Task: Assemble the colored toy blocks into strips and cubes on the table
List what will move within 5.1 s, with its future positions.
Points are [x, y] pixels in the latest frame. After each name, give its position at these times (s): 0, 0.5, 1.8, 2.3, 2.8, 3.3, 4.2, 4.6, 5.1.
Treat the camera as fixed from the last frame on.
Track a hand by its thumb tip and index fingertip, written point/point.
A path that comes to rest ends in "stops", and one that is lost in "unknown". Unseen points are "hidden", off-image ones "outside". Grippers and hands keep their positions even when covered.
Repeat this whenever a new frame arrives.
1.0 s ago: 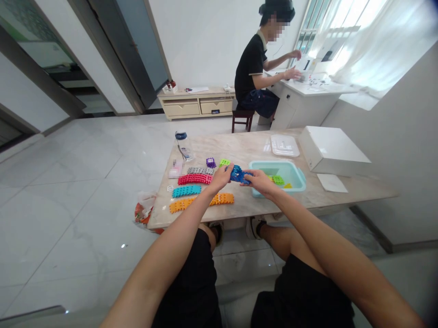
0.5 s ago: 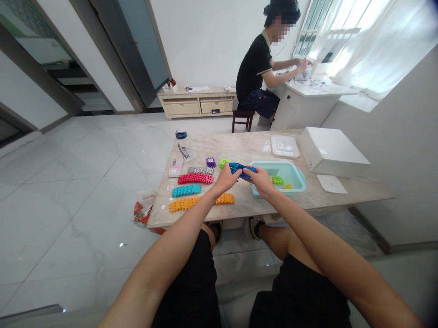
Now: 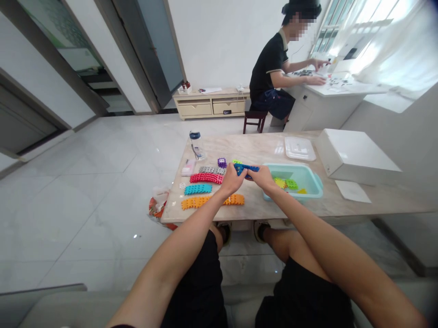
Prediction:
blue interlocking toy blocks: [245, 169] [254, 171] [254, 165] [241, 172] stops
left hand: [246, 170]/[240, 167] [247, 171]/[248, 168] [228, 171]/[227, 172] [236, 173]/[236, 171] [237, 176]/[241, 170] [234, 178]/[238, 168] [237, 172]/[241, 165] [241, 172]/[245, 168] [239, 170]/[241, 171]
right hand: [245, 172]/[246, 172] [253, 172]/[254, 170] [252, 164]/[252, 162] [242, 168]/[238, 168] [245, 170]/[240, 169] [248, 168]/[244, 166] [242, 171]/[239, 169] stops

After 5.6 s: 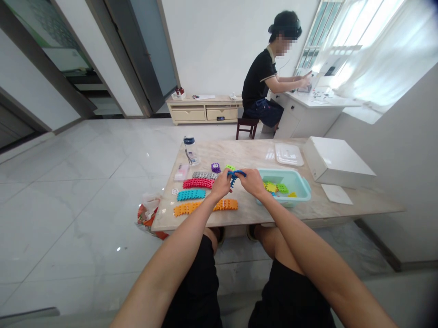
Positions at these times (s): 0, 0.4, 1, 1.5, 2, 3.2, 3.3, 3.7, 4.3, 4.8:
blue interlocking toy blocks: [235, 176] [237, 174] [233, 181] [239, 181] [234, 181] [239, 180] [239, 183] [233, 184] [240, 188] [239, 183]
left hand: [231, 175]/[233, 175] [230, 178]/[231, 178] [232, 180]/[234, 180] [239, 179]/[240, 179] [229, 184]/[234, 182] [232, 184]/[235, 186] [232, 184]/[234, 188] [230, 184]/[230, 189] [235, 188]/[234, 191] [237, 184]/[236, 187]
right hand: [237, 174]/[235, 176] [237, 170]/[235, 174] [232, 180]/[231, 181] [241, 183]/[239, 184] [236, 180]/[237, 183] [240, 178]/[239, 179] [241, 180]/[240, 180] [233, 179]/[234, 183] [236, 187]/[240, 193] [240, 184]/[241, 190]

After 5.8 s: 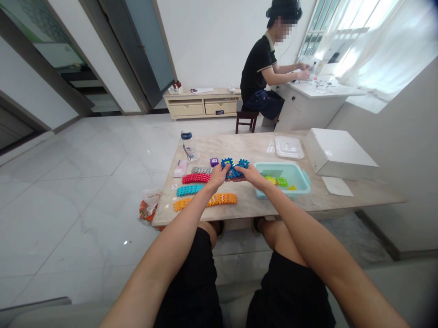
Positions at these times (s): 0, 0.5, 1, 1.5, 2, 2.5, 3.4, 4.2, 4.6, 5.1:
blue interlocking toy blocks: [235, 169] [247, 162] [237, 175] [237, 172] [245, 162] [237, 168] [239, 165] [226, 168] [228, 168] [234, 168]
left hand: [231, 163]/[230, 168] [225, 161]/[222, 171] [238, 179]/[231, 181] [236, 176]/[231, 183] [229, 168]/[227, 170] [231, 177]/[229, 177] [236, 165]/[232, 160] [224, 159]/[228, 162] [223, 159]/[227, 161] [230, 159]/[234, 161]
right hand: [232, 167]/[232, 169] [241, 159]/[241, 164] [232, 171]/[237, 179] [234, 172]/[238, 177] [240, 163]/[240, 165] [235, 169]/[238, 174] [234, 164]/[231, 164] [223, 163]/[221, 165] [232, 162]/[228, 164] [237, 160]/[232, 161]

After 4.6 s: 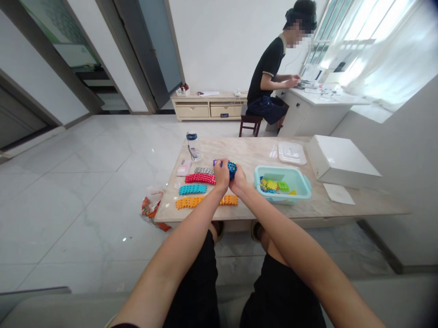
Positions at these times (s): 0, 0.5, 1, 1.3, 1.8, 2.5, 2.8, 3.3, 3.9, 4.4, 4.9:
left hand: [227, 161]/[230, 163] [234, 161]/[237, 164] [229, 162]/[235, 162] [225, 160]/[229, 162] [227, 157]/[234, 163] [235, 166]/[236, 170] [234, 163]/[239, 170] [236, 167]/[239, 171] [238, 170]/[238, 176] stops
right hand: [235, 164]/[231, 165] [240, 163]/[235, 164] [233, 161]/[232, 163] [226, 165]/[226, 164] [229, 170]/[231, 162] [224, 186]/[227, 172] [227, 181]/[229, 170] stops

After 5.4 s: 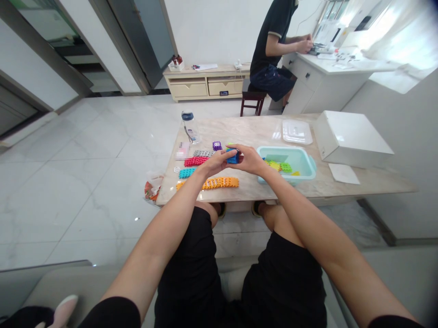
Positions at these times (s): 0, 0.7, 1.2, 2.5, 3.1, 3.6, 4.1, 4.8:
left hand: [237, 152]/[239, 154] [235, 151]/[238, 156] [231, 145]/[237, 153] [236, 150]/[234, 153] [222, 150]/[219, 157] [223, 165]/[221, 167] [217, 165]/[217, 165] [220, 165]/[222, 164]
right hand: [226, 165]/[224, 149] [227, 165]/[224, 150] [232, 159]/[230, 146] [235, 151]/[234, 153] [231, 148]/[232, 150] [236, 151]/[241, 154] [235, 151]/[239, 149] [235, 151]/[232, 147]

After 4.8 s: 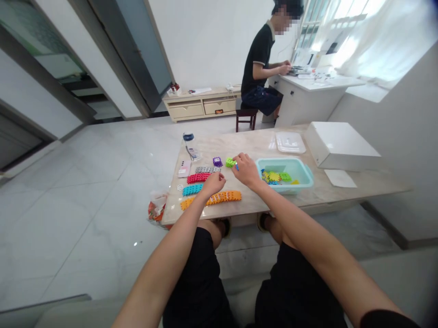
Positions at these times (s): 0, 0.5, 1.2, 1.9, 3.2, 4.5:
left hand: [222, 180]/[223, 179] [249, 176]/[250, 176] [241, 179]/[242, 180] [240, 180]/[241, 182] [241, 179]/[241, 181] [241, 177]/[242, 177]
right hand: [234, 166]/[231, 162] [271, 173]/[279, 172] [270, 185]/[275, 181] [270, 183]/[273, 179] [271, 184]/[276, 180] [277, 174]/[278, 172]

